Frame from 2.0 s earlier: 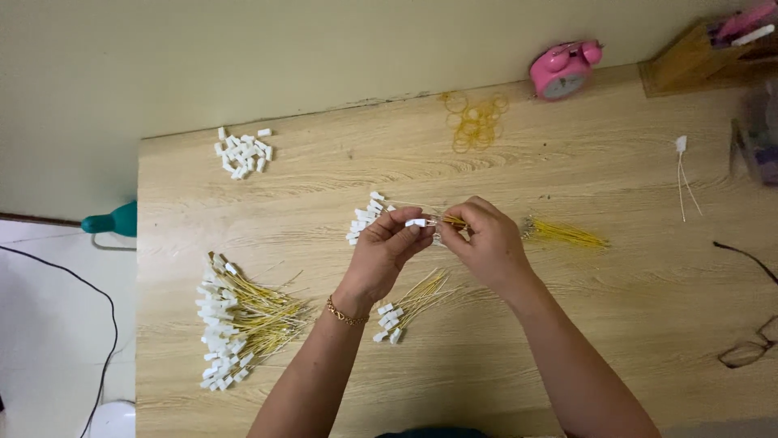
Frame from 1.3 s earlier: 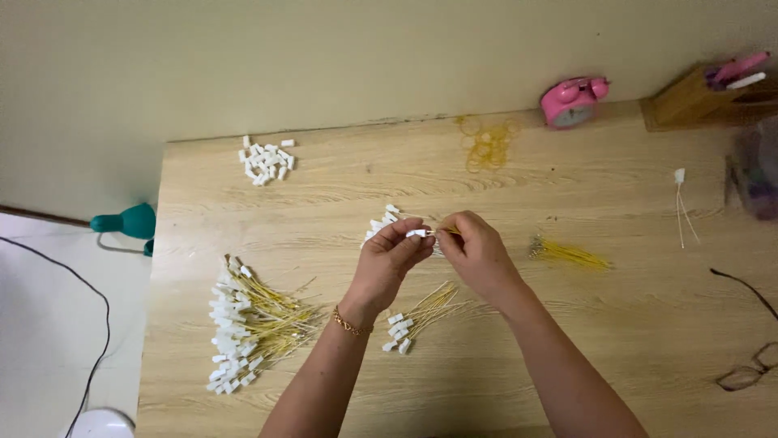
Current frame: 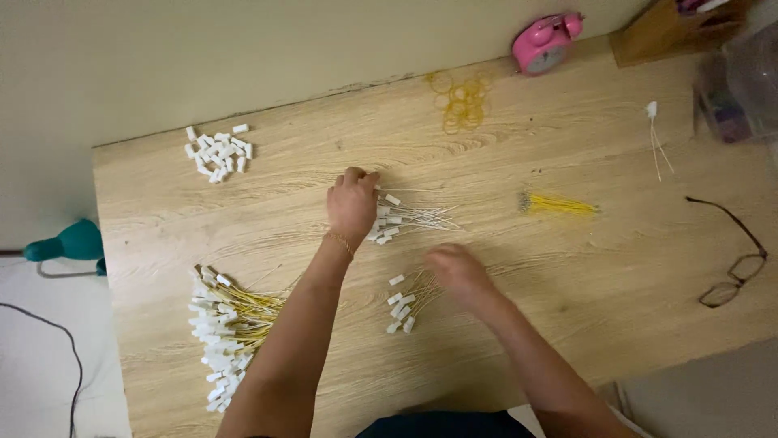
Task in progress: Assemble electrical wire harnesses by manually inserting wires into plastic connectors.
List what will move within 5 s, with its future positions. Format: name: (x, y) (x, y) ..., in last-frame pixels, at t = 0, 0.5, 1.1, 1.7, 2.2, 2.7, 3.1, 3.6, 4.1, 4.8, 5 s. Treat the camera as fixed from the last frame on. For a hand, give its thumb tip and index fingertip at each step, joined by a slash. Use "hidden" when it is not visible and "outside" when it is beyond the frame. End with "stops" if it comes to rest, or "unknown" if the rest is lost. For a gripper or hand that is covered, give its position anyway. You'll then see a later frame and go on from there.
white connector with wire: (396, 280) (396, 280) (453, 252) (408, 254) (413, 268) (414, 268) (412, 263) (435, 262) (631, 327) (674, 369) (687, 373)
few yellow wires: hidden hidden (467, 253) hidden hidden (445, 271) (450, 276) (482, 286) (728, 397) (733, 419) (760, 436)
left hand: (374, 191)/(376, 179) (383, 194)/(387, 189) (373, 241)/(373, 229) (396, 264)/(400, 251) (403, 276)/(407, 268) (404, 273)/(409, 268) (394, 266)/(403, 255) (425, 261)/(434, 256) (631, 319)/(642, 319) (677, 354)/(684, 354) (694, 361)/(703, 361)
right hand: (436, 267)/(434, 260) (629, 322)/(631, 320) (453, 263)/(462, 254) (421, 272)/(422, 266) (421, 286)/(425, 280) (425, 279)/(425, 273) (428, 280)/(433, 274) (470, 286)/(478, 275) (700, 383)/(708, 379) (713, 410)/(737, 416) (733, 421)/(743, 421)

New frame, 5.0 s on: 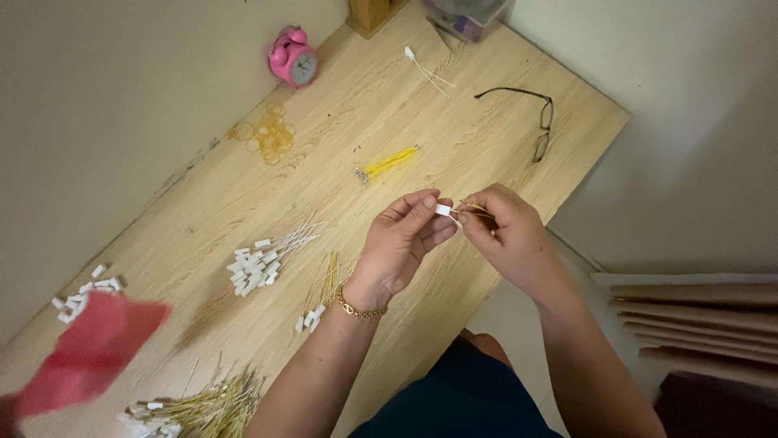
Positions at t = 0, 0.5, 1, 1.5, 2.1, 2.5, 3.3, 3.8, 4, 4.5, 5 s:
pink plastic bag: (91, 350) (91, 350) (91, 350) (169, 352) (138, 373) (92, 424) outside stops
white connector with wire: (442, 209) (450, 211) (357, 260) (304, 331) stops
white connector with wire: hidden hidden hidden hidden hidden hidden hidden (217, 306) (219, 328) (215, 348) (226, 344)
few yellow wires: (478, 213) (480, 210) (460, 186) (395, 198) (371, 215) (335, 235) (300, 261) (252, 276) (238, 307) (251, 313) (255, 313)
left hand: (424, 200)/(437, 195) (435, 199)/(443, 195) (345, 256)/(349, 250) (263, 349)/(227, 333) (112, 402)/(113, 400) outside (256, 287)/(258, 281) (225, 304)/(229, 295) (211, 323)/(230, 310) (211, 334)/(238, 320) (221, 329)/(246, 322)
right hand: (460, 217)/(467, 212) (466, 212)/(474, 208) (461, 188)/(451, 190) (388, 205)/(390, 198) (368, 222)/(371, 216) (332, 238)/(335, 233) (298, 269)/(300, 267) (245, 287)/(245, 280) (229, 318)/(231, 312) (244, 327)/(246, 318) (245, 328)/(251, 317)

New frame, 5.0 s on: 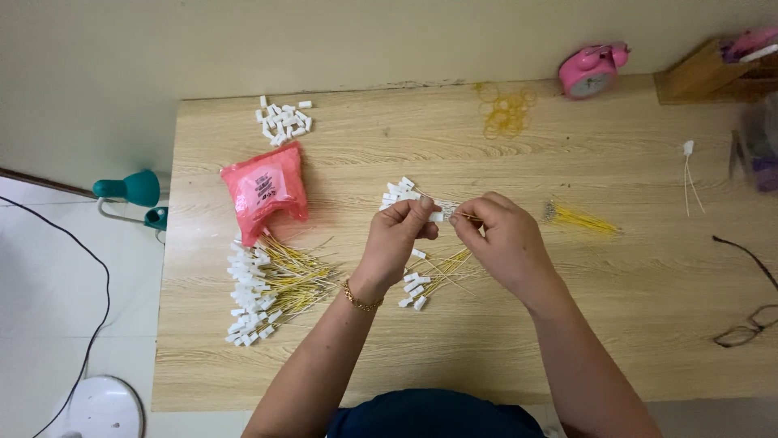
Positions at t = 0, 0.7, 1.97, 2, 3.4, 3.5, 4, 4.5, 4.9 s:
white connector with wire: (436, 217) (431, 237) (414, 239) stops
white connector with wire: hidden hidden (423, 181) (427, 183) (440, 216) (442, 221) (426, 248) (399, 262) (399, 262)
few yellow wires: (469, 218) (447, 233) (478, 186) (478, 186) (459, 216) (456, 219) hidden hidden hidden
bundle of yellow wires with metal tips: (582, 219) (582, 219) (582, 219) (582, 219) (582, 219) (582, 219) (582, 219) (582, 219) (567, 215)
left hand: (426, 201)/(437, 212) (423, 225)/(431, 238) (426, 183)/(427, 174) (427, 185)/(429, 176) (428, 211)/(440, 209) (429, 216)/(440, 214) (416, 220)/(417, 214) (405, 199)/(405, 187) (404, 268)/(396, 248)
right hand: (454, 220)/(461, 217) (442, 235)/(447, 233) (471, 192)/(474, 187) (471, 191)/(474, 185) (459, 219)/(464, 219) (457, 223)/(462, 223) (440, 248)/(443, 247) (507, 211)/(509, 211) (560, 219)/(580, 204)

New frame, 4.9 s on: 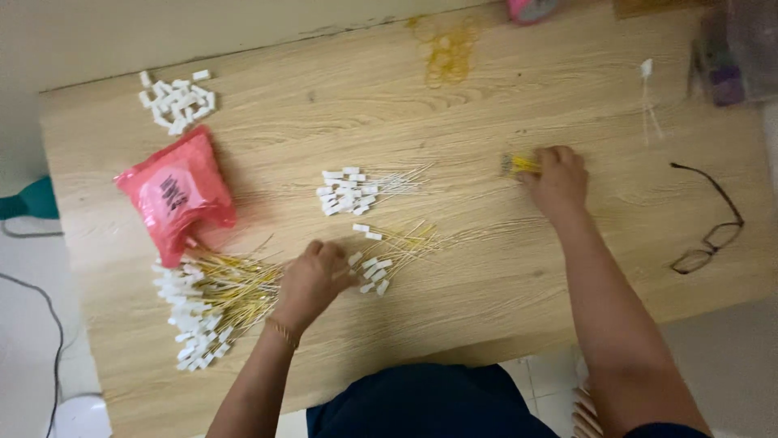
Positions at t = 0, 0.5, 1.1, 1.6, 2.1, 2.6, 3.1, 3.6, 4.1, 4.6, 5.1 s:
white connector with wire: hidden hidden hidden (348, 174) (355, 224) (364, 257) (367, 252) (359, 240) stops
white connector with wire: hidden hidden hidden hidden hidden hidden hidden hidden hidden (341, 173) (342, 200)
small bunch of yellow wires: hidden (538, 168) (519, 166) (453, 180) (402, 220) (391, 253) (392, 242) (383, 241) (420, 198) (414, 198) (409, 211)
bundle of yellow wires with metal tips: (530, 165) (524, 186) (531, 190) (537, 194) stops
left hand: (357, 271)/(344, 249) (334, 272)/(325, 263) (342, 180)/(345, 167) (346, 175)/(352, 166) (341, 224)/(358, 212) (346, 245)/(366, 239) (354, 242)/(366, 244) (342, 209)/(339, 202) (339, 176)/(340, 168) (334, 181)/(337, 166) (340, 204)/(345, 192)
right hand: (523, 173)/(543, 151) (536, 170)/(542, 169) (505, 171)/(511, 170) (432, 190)/(432, 185) (377, 233)/(383, 222) (376, 265)/(380, 254) (381, 256)/(392, 252) (385, 250)/(389, 246) (416, 211)/(417, 204) (394, 207)/(393, 206) (381, 220)/(382, 213)

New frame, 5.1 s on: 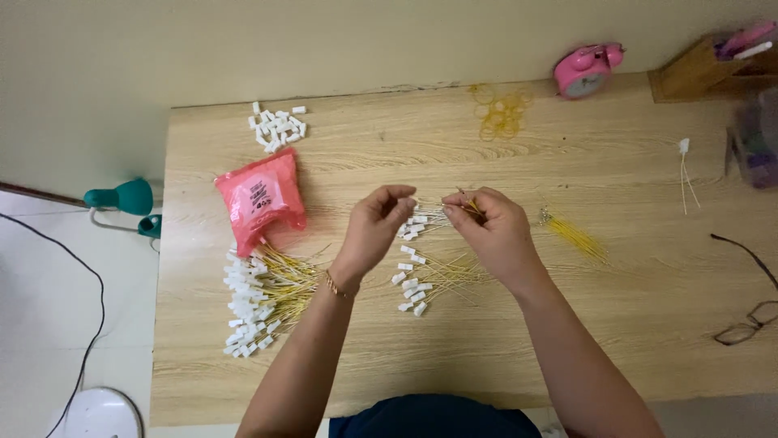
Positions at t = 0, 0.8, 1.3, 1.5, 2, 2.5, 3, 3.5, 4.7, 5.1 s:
white connector with wire: (411, 198) (424, 237) (429, 238) (425, 246) (406, 248) (406, 248) hidden hidden hidden hidden
white connector with wire: hidden hidden hidden hidden hidden (418, 201) (428, 230) (428, 233) (431, 233) (436, 239)
small bunch of yellow wires: (472, 208) (461, 235) (454, 230) (445, 237) (449, 244) (470, 216) (466, 223) (467, 229) (463, 226) (455, 232)
left hand: (409, 201)/(413, 193) (408, 230)/(421, 223) (417, 234)/(426, 230) (415, 242)/(422, 239) (410, 207)/(412, 194) (424, 206)/(424, 197) (425, 226)/(429, 227) (413, 228)/(423, 221) (416, 228)/(424, 224) (424, 235)/(429, 232)
right hand: (448, 211)/(448, 208) (442, 239)/(448, 237) (442, 240)/(449, 239) (434, 247)/(442, 249) (445, 247)/(443, 248) (456, 220)/(456, 217) (443, 231)/(444, 228) (447, 233)/(447, 230) (445, 233)/(449, 235) (444, 238)/(450, 240)

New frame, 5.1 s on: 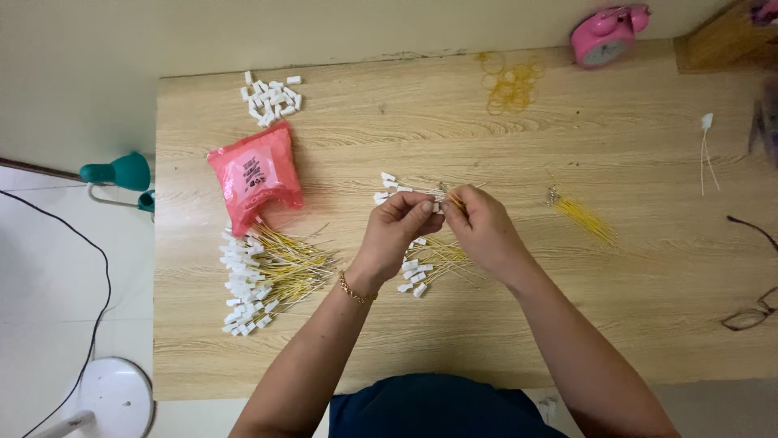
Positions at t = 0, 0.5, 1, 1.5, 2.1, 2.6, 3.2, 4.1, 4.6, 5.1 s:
white connector with wire: (435, 207) (411, 223) (411, 223) hidden hidden hidden hidden hidden hidden hidden
white connector with wire: hidden hidden (387, 163) (420, 191) (425, 211) (425, 212) (428, 227) (409, 237) (409, 237) hidden
white connector with wire: hidden hidden hidden hidden hidden hidden hidden (390, 179) (411, 201) (423, 210)
small bunch of yellow wires: (455, 200) (438, 231) (465, 195) (463, 190) (463, 207) (464, 212) (451, 224) (455, 206) (458, 204) (459, 213)
left hand: (423, 204)/(428, 201) (392, 192)/(393, 182) (386, 167)/(385, 159) (413, 194)/(421, 182) (409, 210)/(423, 199) (411, 210)/(425, 201) (416, 228)/(426, 221) (394, 183)/(393, 174) (402, 204)/(409, 192) (405, 208)/(419, 199)
right hand: (443, 205)/(449, 208) (437, 237)/(443, 239) (458, 198)/(462, 199) (442, 198)/(444, 194) (443, 215)/(446, 207) (445, 217)/(449, 210) (438, 228)/(442, 227) (449, 210)/(448, 208) (435, 207)/(435, 203) (440, 217)/(439, 211)

